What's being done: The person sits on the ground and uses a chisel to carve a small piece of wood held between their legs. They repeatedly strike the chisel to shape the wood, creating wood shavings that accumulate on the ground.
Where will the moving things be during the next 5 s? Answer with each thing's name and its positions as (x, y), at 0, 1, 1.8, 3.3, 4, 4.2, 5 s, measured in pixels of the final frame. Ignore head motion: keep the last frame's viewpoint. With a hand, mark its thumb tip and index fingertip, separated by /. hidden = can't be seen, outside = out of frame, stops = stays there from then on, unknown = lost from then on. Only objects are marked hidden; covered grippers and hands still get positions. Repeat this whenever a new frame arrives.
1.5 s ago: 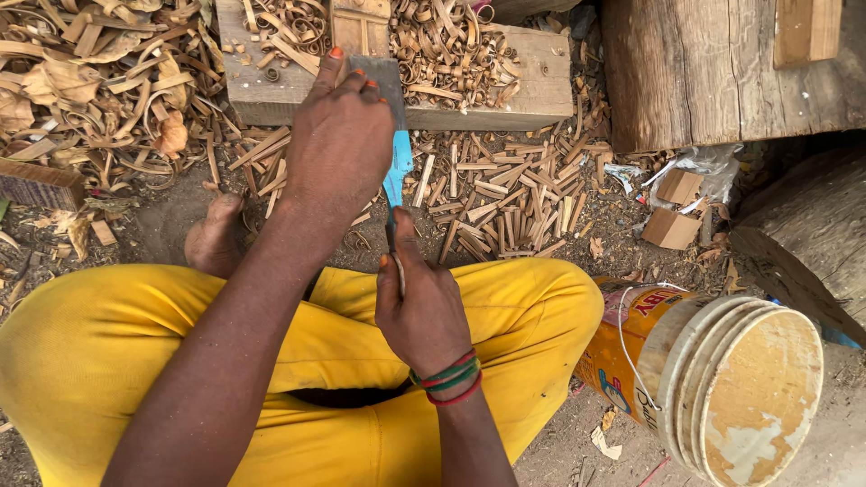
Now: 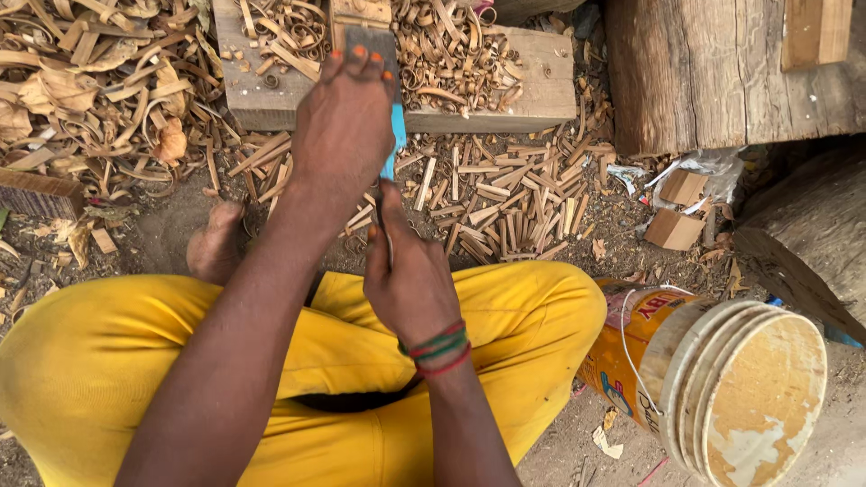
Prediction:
wide chisel with blue blade and wooden handle: (392, 142) (424, 211) (425, 225) (681, 244) (645, 218) (641, 214) (629, 212)
thin pale wooden strip: hidden (364, 74) (366, 129) hidden hidden hidden hidden
left hand: (365, 121)/(377, 94) (357, 62)/(355, 23) (369, 126)/(363, 88) (409, 215)/(400, 213) (484, 200)/(484, 209) (497, 200)/(514, 197) (485, 210)/(503, 207)
right hand: (376, 232)/(387, 175) (411, 292)/(427, 248) (415, 296)/(428, 251) (611, 324)/(625, 271) (598, 297)/(601, 253) (595, 292)/(599, 249) (592, 290)/(595, 246)

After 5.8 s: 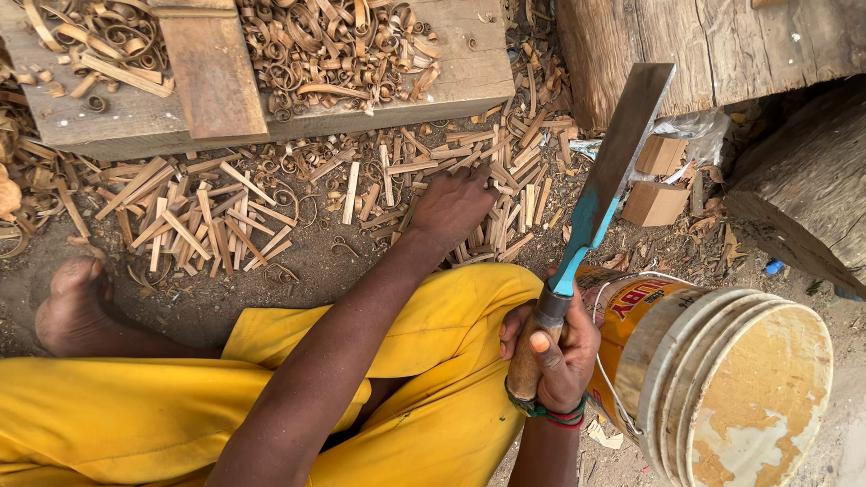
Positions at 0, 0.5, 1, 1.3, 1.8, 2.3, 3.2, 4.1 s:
wide chisel with blue blade and wooden handle: (589, 227) (572, 243) (542, 244) (548, 244) (545, 236) (549, 241) (609, 240) (607, 233)
short flat wooden strip: hidden (424, 157) (363, 186) (390, 223) (418, 233) (394, 186) (392, 198) hidden
left hand: (470, 209)/(479, 198) (407, 189)/(417, 110) (364, 213)/(372, 143) (377, 244)/(409, 200) (413, 249)/(431, 216) (392, 206)/(404, 170) (396, 201)/(410, 172) (482, 181)/(491, 175)
right hand: (541, 334)/(549, 270) (528, 338)/(550, 267) (499, 335)/(526, 273) (505, 343)/(532, 274) (504, 337)/(527, 272) (514, 337)/(533, 270) (557, 354)/(560, 277) (563, 337)/(558, 272)

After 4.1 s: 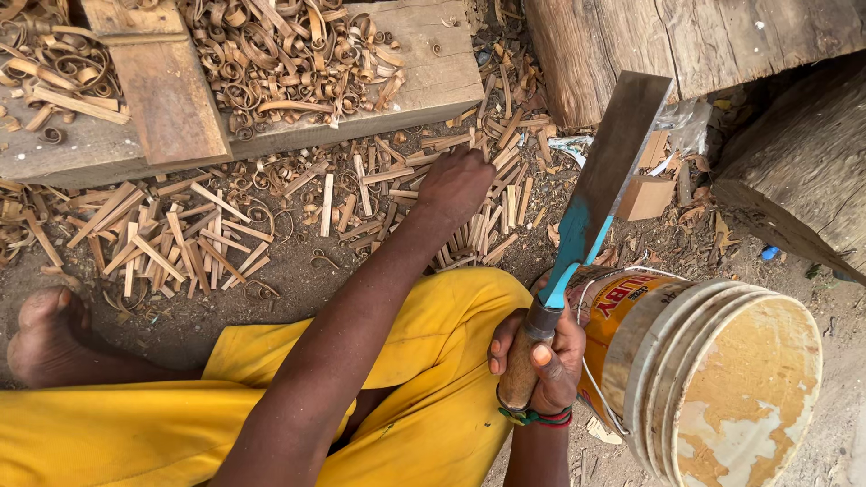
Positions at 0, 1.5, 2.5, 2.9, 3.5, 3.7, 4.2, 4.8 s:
wide chisel with blue blade and wooden handle: (582, 237) (482, 266) (402, 280) (394, 277) (323, 285) (296, 279) (258, 286) (226, 299)
thin brown wooden strip: hidden (152, 100) (236, 109) (182, 79) (177, 81) (185, 82) (193, 76) (189, 73)
left hand: (464, 187)/(473, 180) (94, 121)/(79, 97) (198, 144)/(204, 132) (193, 138)/(184, 125) (168, 170)/(171, 126) (178, 172)/(185, 131) (184, 147)/(179, 130) (179, 146)/(185, 119)
right hand: (542, 346)/(537, 278) (450, 367)/(470, 307) (402, 378)/(423, 320) (398, 377)/(420, 319) (324, 395)/(350, 325) (306, 392)/(323, 324) (284, 400)/(292, 330) (252, 406)/(262, 343)

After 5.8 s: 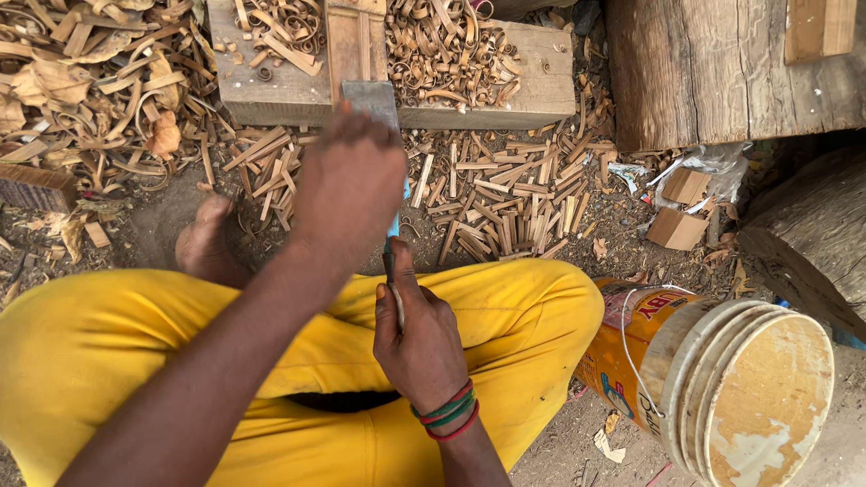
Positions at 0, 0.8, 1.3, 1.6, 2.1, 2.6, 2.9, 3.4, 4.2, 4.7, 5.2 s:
wide chisel with blue blade and wooden handle: (399, 193) (378, 138) (428, 215) (385, 205) (379, 175) (384, 155) (451, 195) (434, 201) (411, 209) stops
left hand: (373, 169)/(373, 156) (357, 141)/(370, 107) (303, 84)/(333, 48) (335, 114)/(364, 95) (382, 152)/(378, 144) (357, 126)/(379, 91) (359, 118)/(374, 88) (366, 119)/(381, 87) (354, 111)/(382, 53) (352, 102)/(363, 75) (364, 104)/(363, 88)
right hand: (382, 293)/(399, 236) (353, 238)/(364, 182) (414, 311)/(438, 258) (387, 302)/(400, 248) (375, 267)/(393, 221) (373, 248)/(396, 193) (429, 290)/(456, 242) (419, 288)/(440, 245) (409, 298)/(425, 257) stops

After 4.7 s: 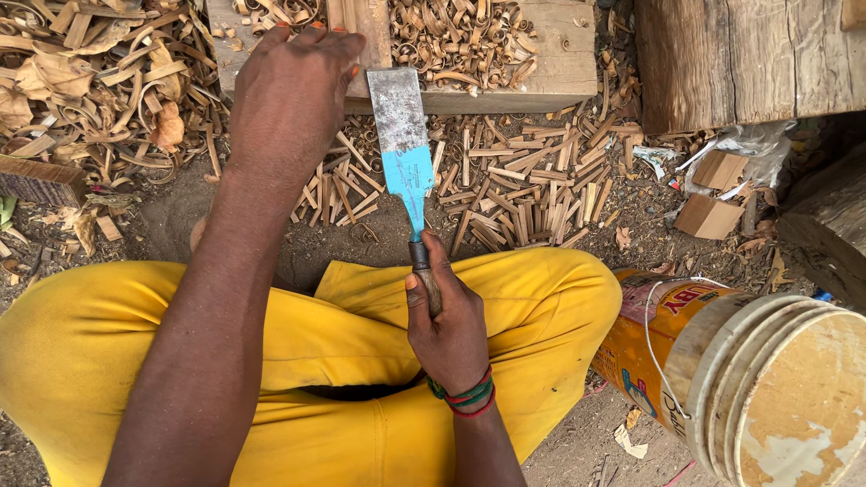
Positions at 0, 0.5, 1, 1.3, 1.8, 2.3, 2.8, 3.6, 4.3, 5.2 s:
wide chisel with blue blade and wooden handle: (410, 185) (409, 186) (408, 187) (409, 184) (408, 188) (397, 186) (391, 181) (389, 181) (384, 160) (416, 186)
thin brown wooden strip: (350, 19) (357, 25) (363, 23) (365, 24) (360, 28) (363, 29) (361, 28) (360, 29) (355, 25) (348, 41)
left hand: (344, 74)/(356, 44) (358, 76)/(356, 59) (352, 72)/(366, 57) (346, 70)/(367, 52) (352, 79)/(362, 55) (337, 82)/(365, 51) (340, 85)/(363, 46) (340, 81)/(363, 48) (375, 147)/(376, 102) (329, 79)/(344, 39)
right hand: (410, 279)/(426, 234) (411, 280)/(425, 236) (406, 281)/(422, 235) (408, 280)/(425, 235) (408, 286)/(425, 239) (398, 285)/(416, 233) (391, 283)/(408, 232) (390, 285)/(407, 235) (377, 273)/(396, 216) (408, 283)/(429, 236)

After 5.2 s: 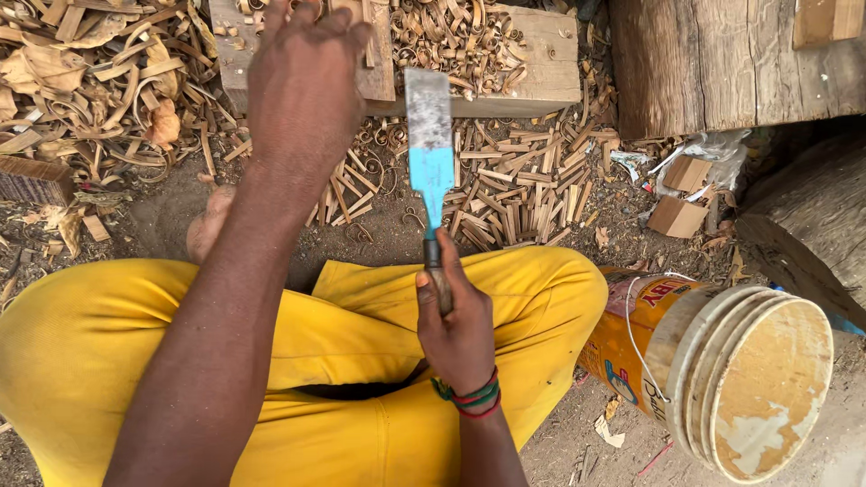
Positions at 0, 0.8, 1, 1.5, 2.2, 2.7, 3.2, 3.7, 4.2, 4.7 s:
wide chisel with blue blade and wooden handle: (432, 180) (404, 168) (403, 158) (413, 126) (427, 182) (424, 181) (424, 181) (424, 182) (407, 176) (400, 170)
thin brown wooden strip: (369, 37) (371, 23) (371, 23) (371, 23) (376, 24) (379, 21) (373, 24) (375, 23) (373, 25) (365, 33)
left hand: (345, 73)/(363, 34) (369, 121)/(379, 88) (387, 146)/(385, 106) (365, 85)/(381, 41) (355, 76)/(373, 63) (360, 72)/(384, 46) (352, 80)/(368, 52) (346, 69)/(372, 54) (345, 86)/(371, 50) (367, 135)/(384, 109)
right hand: (423, 274)/(442, 229) (398, 268)/(413, 216) (390, 255)/(407, 203) (404, 225)/(422, 178) (422, 272)/(438, 231) (416, 277)/(435, 226) (416, 277)/(435, 226) (415, 276)/(434, 227) (401, 276)/(422, 224) (388, 275)/(411, 216)

